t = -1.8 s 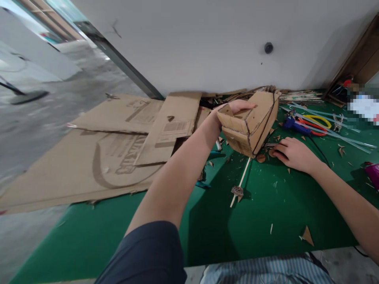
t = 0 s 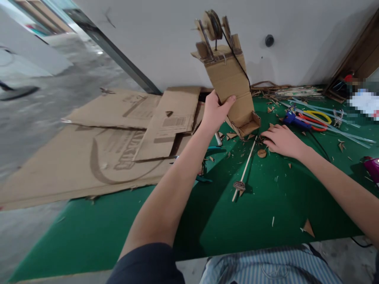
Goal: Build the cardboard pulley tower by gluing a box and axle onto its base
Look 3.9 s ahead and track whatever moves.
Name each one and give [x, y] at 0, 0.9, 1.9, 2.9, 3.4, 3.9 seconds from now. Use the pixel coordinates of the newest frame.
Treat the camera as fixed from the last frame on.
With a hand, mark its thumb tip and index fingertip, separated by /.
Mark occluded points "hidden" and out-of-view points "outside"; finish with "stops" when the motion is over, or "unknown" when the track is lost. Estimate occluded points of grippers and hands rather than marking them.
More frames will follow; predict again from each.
cardboard pulley tower: [230, 83] [201, 64] [223, 80] [223, 87] stops
black pulley cord: [238, 62] [238, 62] [263, 68] [244, 92] [268, 82] [227, 76]
left hand: [237, 96]/[232, 91] [214, 84]/[213, 77] [229, 97]/[224, 90] [223, 64]/[231, 83] [185, 57]/[202, 69] [193, 37]/[215, 71]
right hand: [265, 141]/[262, 139] [296, 136]/[311, 134] [278, 89]/[276, 99] [265, 111]/[265, 118] [333, 101]/[342, 102] unknown

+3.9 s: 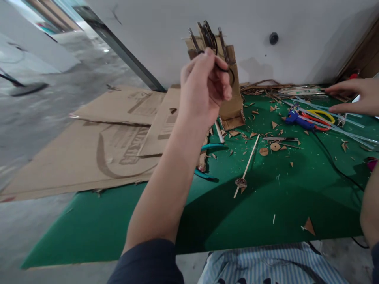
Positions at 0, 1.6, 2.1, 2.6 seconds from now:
cardboard pulley tower: [228, 85] [211, 85] [222, 75] [244, 87]
black pulley cord: [231, 73] [281, 30] [290, 47] [302, 73]
left hand: [199, 32]/[220, 67] [202, 84]/[194, 66] [216, 72]/[211, 60] [240, 90]/[238, 83]

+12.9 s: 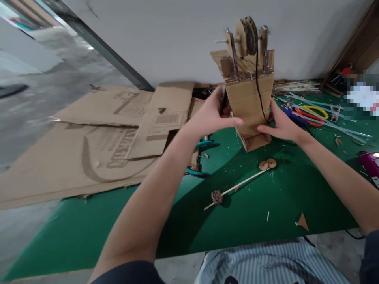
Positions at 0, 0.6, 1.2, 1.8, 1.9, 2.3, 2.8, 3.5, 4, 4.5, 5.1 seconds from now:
cardboard pulley tower: [250, 95] [262, 75] [242, 89] [247, 89] [237, 88] [244, 90] [244, 90] [247, 84] [243, 90] [240, 97] [238, 86]
left hand: [248, 112]/[236, 91] [257, 100]/[255, 90] [246, 115]/[245, 108] [243, 112]/[240, 101] [239, 110]/[236, 99] [221, 116]/[222, 111] [226, 124]/[227, 111] [244, 103]/[243, 105] unknown
right hand: [257, 129]/[258, 94] [254, 111]/[258, 86] [245, 119]/[252, 100] [254, 125]/[258, 101] [257, 128]/[261, 107] [263, 128]/[264, 114] [262, 131]/[264, 119] [269, 123]/[266, 117] [262, 132]/[268, 107] [258, 135]/[264, 113] [258, 131]/[268, 108]

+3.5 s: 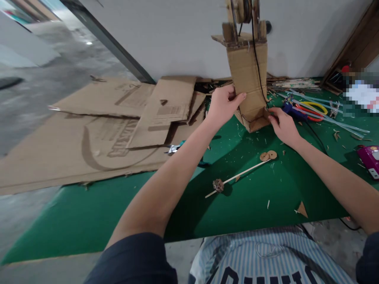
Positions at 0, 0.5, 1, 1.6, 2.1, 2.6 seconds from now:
cardboard pulley tower: [249, 75] [245, 81] [241, 87] [240, 77] [238, 72] [237, 72]
black pulley cord: [259, 71] [259, 71] [259, 71] [259, 71] [251, 69] [262, 84]
right hand: [269, 116]/[266, 111] [262, 124]/[268, 100] [259, 126]/[265, 105] [259, 123]/[269, 101] [277, 117]/[272, 112] [255, 127]/[261, 124]

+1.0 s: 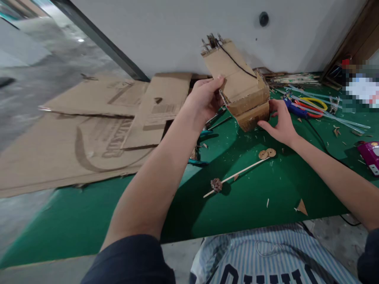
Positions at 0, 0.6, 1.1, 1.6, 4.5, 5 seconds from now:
cardboard pulley tower: [238, 83] [237, 72] [235, 66] [233, 66] [250, 77] [250, 77]
black pulley cord: [239, 65] [239, 65] [247, 62] [260, 79] stops
wooden skewer axle with cardboard gear: [236, 176] [236, 176] [236, 176] [236, 176] [236, 176] [237, 153]
left hand: [226, 74]/[227, 83] [229, 72]/[229, 81] [230, 70]/[230, 80] [219, 63]/[224, 76] [242, 143]/[236, 137] [232, 156]/[225, 160]
right hand: [257, 123]/[263, 101] [257, 121]/[267, 97] [276, 114]/[270, 109] [253, 124]/[259, 121] unknown

